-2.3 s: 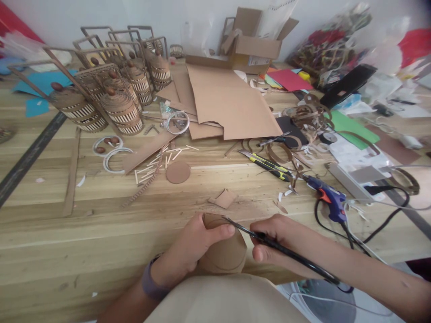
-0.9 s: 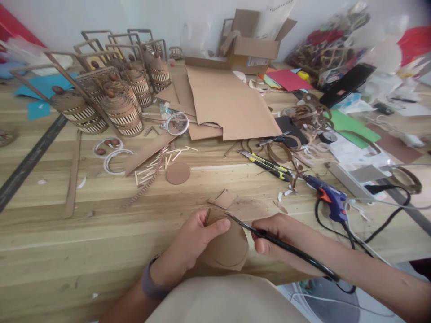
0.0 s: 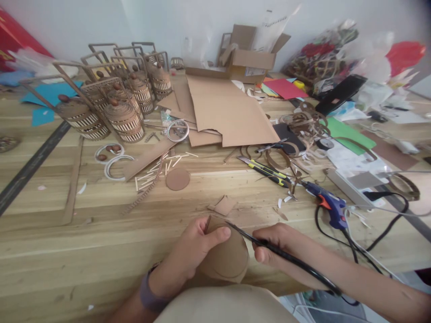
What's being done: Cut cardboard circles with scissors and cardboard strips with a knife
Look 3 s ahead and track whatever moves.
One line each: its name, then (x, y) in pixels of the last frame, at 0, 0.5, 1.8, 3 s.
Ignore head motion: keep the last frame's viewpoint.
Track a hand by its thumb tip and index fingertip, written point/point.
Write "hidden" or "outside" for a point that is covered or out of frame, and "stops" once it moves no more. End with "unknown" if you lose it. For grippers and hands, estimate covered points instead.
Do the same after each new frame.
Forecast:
black-handled scissors: (273, 248) (273, 247) (241, 233) (243, 233)
brown cardboard circle with rough edges: (226, 252) (226, 251) (204, 211) (205, 216)
left hand: (237, 229)/(234, 231) (238, 231)/(232, 233) (214, 203)/(210, 193) (216, 207)/(214, 205)
right hand: (249, 254)/(271, 259) (246, 261)/(270, 261) (226, 231)/(230, 239) (233, 223)/(232, 240)

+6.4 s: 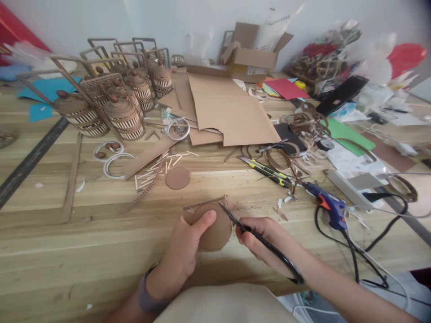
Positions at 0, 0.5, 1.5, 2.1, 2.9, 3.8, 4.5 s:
black-handled scissors: (256, 237) (258, 239) (261, 235) (261, 236) (265, 238) (269, 241) (269, 244)
brown cardboard circle with rough edges: (212, 226) (213, 228) (214, 230) (214, 230) (216, 234) (219, 238) (220, 243)
left hand: (219, 207)/(214, 199) (219, 209)/(215, 204) (220, 210)/(217, 201) (221, 211)/(220, 201) (223, 215)/(222, 206) (231, 221)/(229, 210) (232, 229)/(228, 213)
right hand: (242, 236)/(253, 247) (240, 238)/(255, 249) (241, 235)/(258, 245) (246, 247)/(252, 248) (245, 242)/(262, 249) (247, 248)/(265, 254) (246, 254)/(266, 258)

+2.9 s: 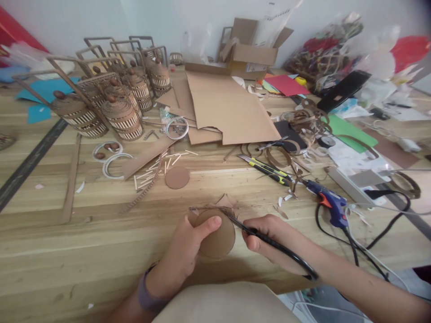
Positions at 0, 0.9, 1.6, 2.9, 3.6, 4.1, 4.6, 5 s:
black-handled scissors: (264, 238) (268, 240) (268, 243) (269, 245) (269, 246) stops
brown cardboard circle with rough edges: (215, 233) (218, 237) (220, 242) (222, 248) (221, 246) (220, 246) (221, 248) (222, 250)
left hand: (222, 214)/(221, 205) (230, 221)/(228, 209) (231, 228)/(227, 212) (236, 234)/(230, 212) (236, 231)/(232, 213) (237, 233)/(232, 209) (237, 234)/(233, 209) (237, 237)/(235, 221)
right hand: (244, 242)/(262, 248) (246, 247)/(265, 253) (245, 254)/(266, 257) (258, 262)/(266, 259) (252, 267)/(258, 261) (257, 260)/(263, 261) (255, 259)/(265, 261) (256, 265)/(269, 263)

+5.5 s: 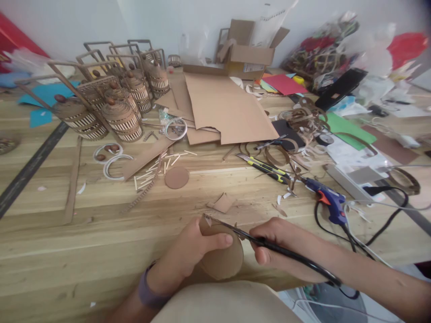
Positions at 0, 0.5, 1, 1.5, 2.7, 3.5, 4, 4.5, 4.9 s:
black-handled scissors: (271, 245) (256, 239) (259, 240) (260, 239) (260, 239) (280, 210) (248, 201) (255, 201) (273, 236)
brown cardboard circle with rough edges: (222, 250) (212, 223) (213, 227) (214, 227) (214, 231) (209, 222) (216, 232) (215, 233) (214, 226)
left hand: (236, 240)/(232, 217) (223, 211)/(218, 207) (224, 216)/(218, 209) (224, 216)/(219, 210) (226, 220)/(221, 212) (215, 204)/(211, 201) (225, 215)/(220, 209) (223, 216)/(217, 209) (218, 206)/(217, 207)
right hand: (246, 259)/(269, 260) (233, 238)/(256, 248) (235, 244)/(255, 251) (236, 239)/(257, 250) (233, 241)/(257, 249) (247, 209)/(257, 214) (226, 215)/(227, 203) (231, 205)/(237, 204) (248, 245)/(262, 252)

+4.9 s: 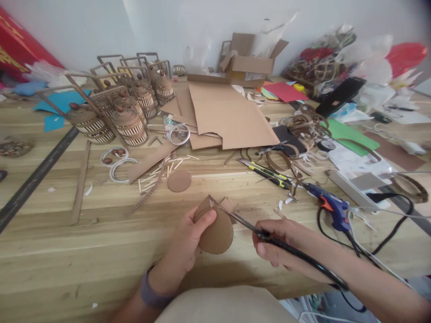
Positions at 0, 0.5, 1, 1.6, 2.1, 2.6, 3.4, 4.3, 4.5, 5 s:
black-handled scissors: (273, 240) (264, 238) (262, 236) (261, 239) (261, 239) (262, 240) (262, 242) (256, 236) (265, 242) (251, 205)
brown cardboard circle with rough edges: (215, 229) (223, 239) (221, 240) (220, 240) (221, 242) (222, 244) (221, 243) (215, 229) (205, 220) (216, 230)
left hand: (219, 209)/(218, 211) (230, 220)/(228, 219) (230, 220)/(229, 221) (230, 222)/(229, 221) (229, 224)/(231, 223) (230, 226)/(231, 227) (231, 227)/(231, 222) (222, 212)/(220, 210) (212, 205)/(209, 203) (224, 217)/(221, 212)
right hand: (249, 248)/(263, 256) (232, 243)/(252, 250) (231, 243)/(254, 252) (231, 247)/(254, 251) (232, 244)/(257, 252) (235, 248)/(260, 254) (238, 245)/(261, 254) (232, 243)/(247, 247) (241, 249)/(250, 245) (225, 209)/(226, 198)

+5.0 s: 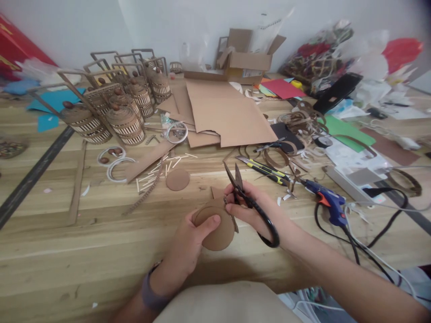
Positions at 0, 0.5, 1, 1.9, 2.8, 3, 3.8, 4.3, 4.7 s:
black-handled scissors: (249, 202) (250, 206) (273, 236) (261, 234) stops
right hand: (224, 207)/(225, 195) (227, 210)/(229, 202) (243, 240)/(255, 247) (237, 240)/(251, 248) (237, 241)/(254, 249) (237, 239)/(255, 250) (237, 236)/(255, 246) (237, 241)/(255, 248) (235, 243)/(255, 249)

